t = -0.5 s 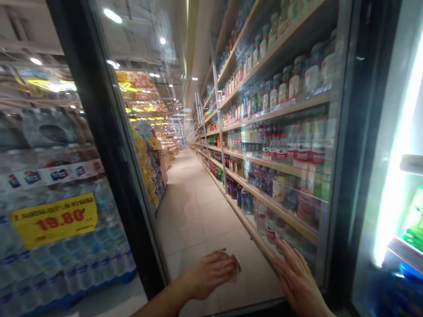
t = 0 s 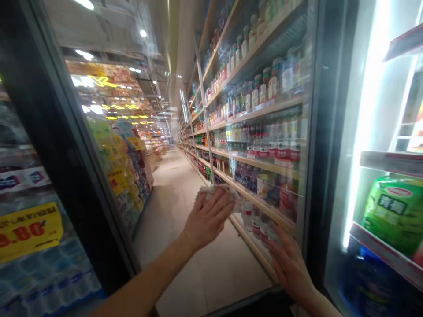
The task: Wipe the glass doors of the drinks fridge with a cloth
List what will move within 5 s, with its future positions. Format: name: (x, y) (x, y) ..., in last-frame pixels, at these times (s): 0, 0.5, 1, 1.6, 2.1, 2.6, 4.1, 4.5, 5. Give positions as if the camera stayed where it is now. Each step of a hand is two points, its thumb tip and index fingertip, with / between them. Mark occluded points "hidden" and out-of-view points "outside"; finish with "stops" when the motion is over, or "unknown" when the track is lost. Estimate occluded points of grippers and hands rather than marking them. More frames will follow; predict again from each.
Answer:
crumpled grey-white cloth: (217, 199) (270, 231) (272, 218) (274, 201) (263, 187) (219, 177) (168, 146) (128, 160) (150, 168)
left hand: (225, 240)/(235, 226) (270, 243)/(278, 233) unknown
right hand: (277, 261)/(266, 246) (298, 254)/(291, 238) (330, 265)/(322, 247) (294, 235)/(294, 216) (264, 209)/(267, 190) (238, 174)/(235, 159) (180, 135)/(171, 115) (135, 171)/(108, 158) (147, 201)/(129, 187)

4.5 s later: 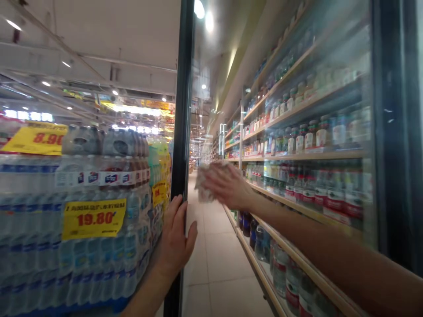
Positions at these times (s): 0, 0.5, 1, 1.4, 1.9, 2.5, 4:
crumpled grey-white cloth: (211, 181) (220, 190) (197, 252) (217, 190) (228, 264) (238, 177) (323, 114)
left hand: (193, 220)/(190, 201) (182, 219)/(167, 202) (178, 221)/(169, 213) (181, 224)/(168, 208) (178, 225)/(163, 212) (185, 217)/(169, 200) (228, 161)/(218, 145)
right hand: (213, 191)/(200, 178) (215, 217)/(205, 202) (191, 270)/(184, 257) (217, 222)/(205, 206) (234, 286)/(215, 269) (233, 196)/(226, 178) (302, 122)/(307, 107)

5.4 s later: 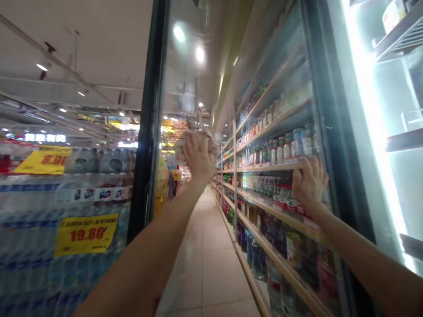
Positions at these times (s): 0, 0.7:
crumpled grey-white cloth: (194, 147) (177, 150)
left hand: (212, 153)/(210, 140) (189, 157)/(193, 148)

